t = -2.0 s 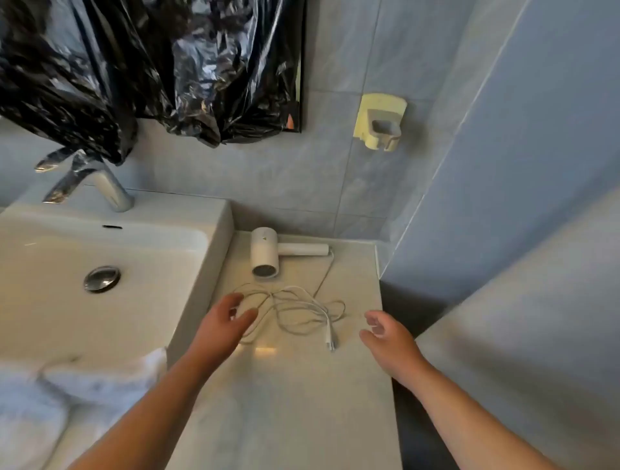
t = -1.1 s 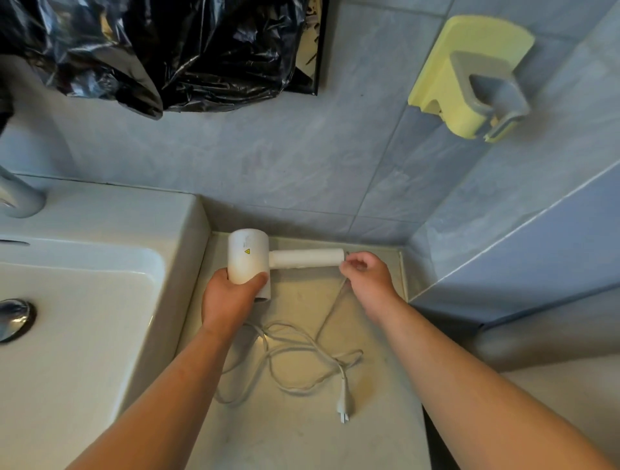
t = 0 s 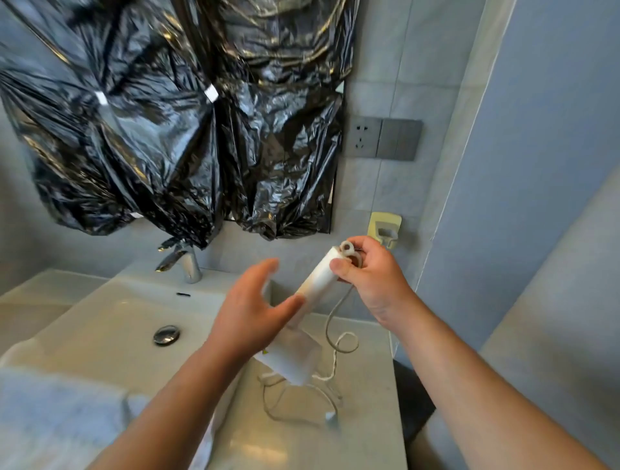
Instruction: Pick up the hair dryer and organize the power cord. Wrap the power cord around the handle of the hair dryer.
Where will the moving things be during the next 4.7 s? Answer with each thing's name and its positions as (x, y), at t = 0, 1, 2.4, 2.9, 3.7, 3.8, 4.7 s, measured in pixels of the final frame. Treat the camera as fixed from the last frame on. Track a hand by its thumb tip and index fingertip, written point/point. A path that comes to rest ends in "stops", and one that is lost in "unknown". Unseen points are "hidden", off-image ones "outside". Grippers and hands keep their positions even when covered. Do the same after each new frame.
white hair dryer with power cord: (294, 344) (263, 297) (262, 254) (277, 244) (288, 216) (301, 211) (309, 187)
left hand: (301, 296)/(274, 256) (286, 229)/(290, 209) (216, 184)/(206, 173) (206, 171)/(208, 161) (221, 180)/(214, 171) (214, 177)/(200, 171) (298, 217)/(285, 204)
right hand: (329, 263)/(338, 249) (304, 212)/(292, 210) (303, 222)/(302, 223) (279, 226)/(286, 230) (284, 232)/(288, 232) (296, 226)/(301, 224) (320, 195)/(307, 211)

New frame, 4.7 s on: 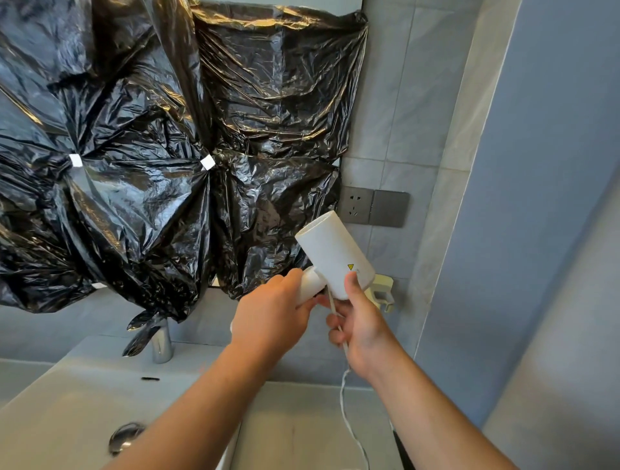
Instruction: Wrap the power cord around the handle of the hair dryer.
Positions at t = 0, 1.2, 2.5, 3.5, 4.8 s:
white hair dryer with power cord: (327, 264) (312, 308) (288, 297) (286, 317) (279, 277)
left hand: (318, 297)/(301, 282) (314, 305)/(322, 300) (270, 271)/(304, 275) (284, 313)/(296, 299) (265, 271)/(284, 267)
right hand: (346, 275)/(322, 287) (328, 289)/(328, 289) (319, 335)/(325, 336) (324, 308)/(310, 301) (308, 276)/(306, 289)

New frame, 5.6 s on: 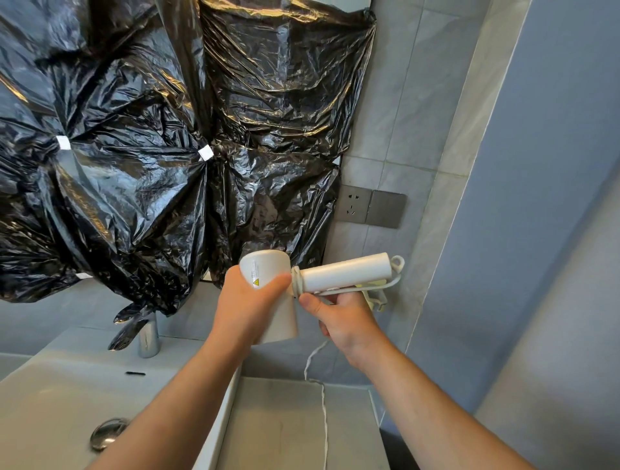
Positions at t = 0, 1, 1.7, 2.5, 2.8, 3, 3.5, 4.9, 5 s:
white hair dryer with power cord: (280, 289) (308, 323) (314, 309) (300, 303) (273, 273) (271, 267) (308, 297) (380, 321) (386, 335)
left hand: (289, 274)/(280, 272) (330, 334)/(332, 295) (328, 331)/(308, 252) (309, 330)/(297, 247) (298, 281)/(248, 230) (297, 267)/(254, 242) (326, 310)/(307, 250) (427, 336)/(347, 263) (440, 355)/(369, 269)
right hand: (301, 297)/(303, 284) (324, 346)/(330, 343) (332, 337)/(329, 329) (324, 289)/(345, 297) (317, 285)/(305, 291) (314, 293)/(302, 296) (342, 329)/(344, 325) (414, 363)/(412, 370) (417, 380)/(424, 377)

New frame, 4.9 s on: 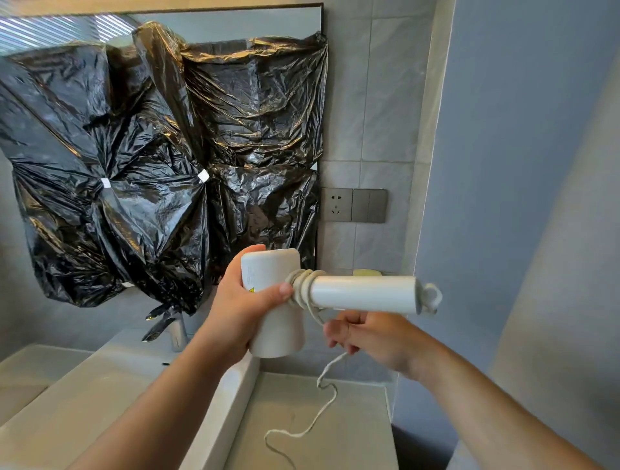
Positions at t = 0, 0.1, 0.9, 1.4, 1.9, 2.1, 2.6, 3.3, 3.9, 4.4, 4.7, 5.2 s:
white hair dryer with power cord: (285, 292) (291, 303) (302, 303) (310, 288) (301, 274) (303, 275) (305, 281) (308, 299) (296, 262) (286, 259) (286, 262) (297, 269)
left hand: (299, 297)/(271, 249) (301, 309)/(288, 252) (315, 326)/(300, 245) (326, 306)/(291, 238) (329, 275)/(266, 244) (324, 267)/(278, 252) (321, 269)/(316, 269) (328, 307)/(318, 256) (317, 265)/(270, 215) (304, 252)/(253, 223) (303, 254)/(257, 229) (310, 258)/(294, 247)
right hand: (316, 327)/(321, 334) (330, 344)/(332, 340) (348, 323)/(335, 324) (338, 290)/(338, 307) (347, 278)/(340, 265) (348, 279)/(346, 286) (354, 287)/(352, 276) (348, 322)/(355, 320) (346, 257)/(342, 259) (334, 259)/(331, 256) (335, 262)/(331, 264) (346, 269)/(350, 276)

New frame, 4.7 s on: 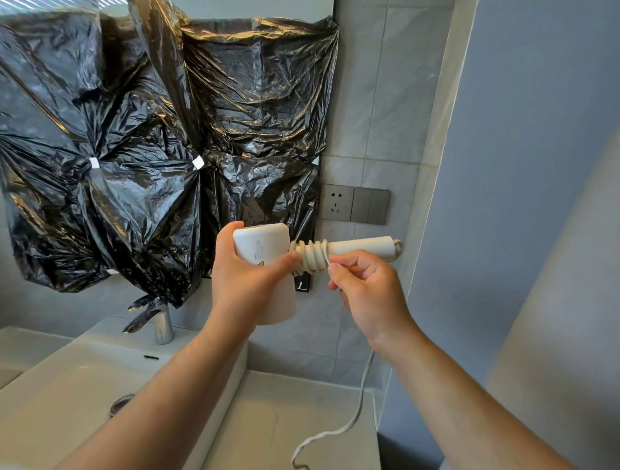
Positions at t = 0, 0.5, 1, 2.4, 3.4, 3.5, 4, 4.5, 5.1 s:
white hair dryer with power cord: (278, 262) (290, 270) (288, 286) (296, 256) (290, 272) (291, 274) (288, 300) (296, 299) (303, 259)
left hand: (298, 254)/(250, 223) (305, 259)/(288, 245) (302, 301)/(302, 234) (312, 272)/(271, 194) (305, 259)/(261, 236) (303, 259)/(270, 241) (299, 291)/(301, 268) (313, 315)/(303, 241) (326, 262)/(273, 209)
right hand: (332, 265)/(328, 267) (343, 273)/(348, 282) (350, 332)/(349, 339) (351, 263)/(347, 279) (361, 263)/(358, 268) (359, 267)/(358, 273) (380, 342)/(363, 326) (364, 339)/(362, 343) (376, 258)/(368, 256)

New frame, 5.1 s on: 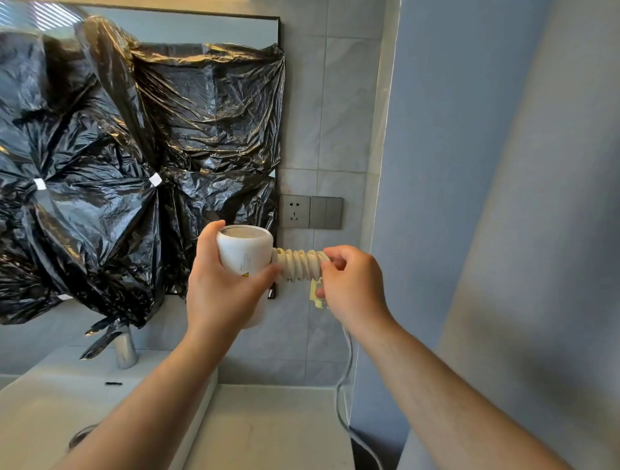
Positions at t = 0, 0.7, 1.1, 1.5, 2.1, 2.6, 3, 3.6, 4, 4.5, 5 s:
white hair dryer with power cord: (260, 264) (247, 274) (241, 286) (245, 306) (249, 271) (227, 257) (213, 249) (214, 252) (212, 261) (239, 263) (244, 248)
left hand: (279, 264)/(228, 220) (257, 257)/(233, 250) (252, 277)/(253, 265) (256, 322)/(261, 255) (260, 291)/(222, 215) (240, 273)/(183, 206) (231, 239)/(166, 207) (222, 237)/(206, 227) (223, 255)/(228, 235) (256, 266)/(227, 213) (262, 246)/(210, 201)
right hand: (325, 258)/(319, 257) (299, 265)/(301, 249) (305, 305)/(308, 301) (321, 366)/(308, 362) (321, 284)/(312, 293) (296, 254)/(288, 258) (307, 227)/(300, 220) (298, 252)/(308, 253) (311, 272)/(298, 253) (325, 269)/(315, 263) (334, 241)/(325, 234)

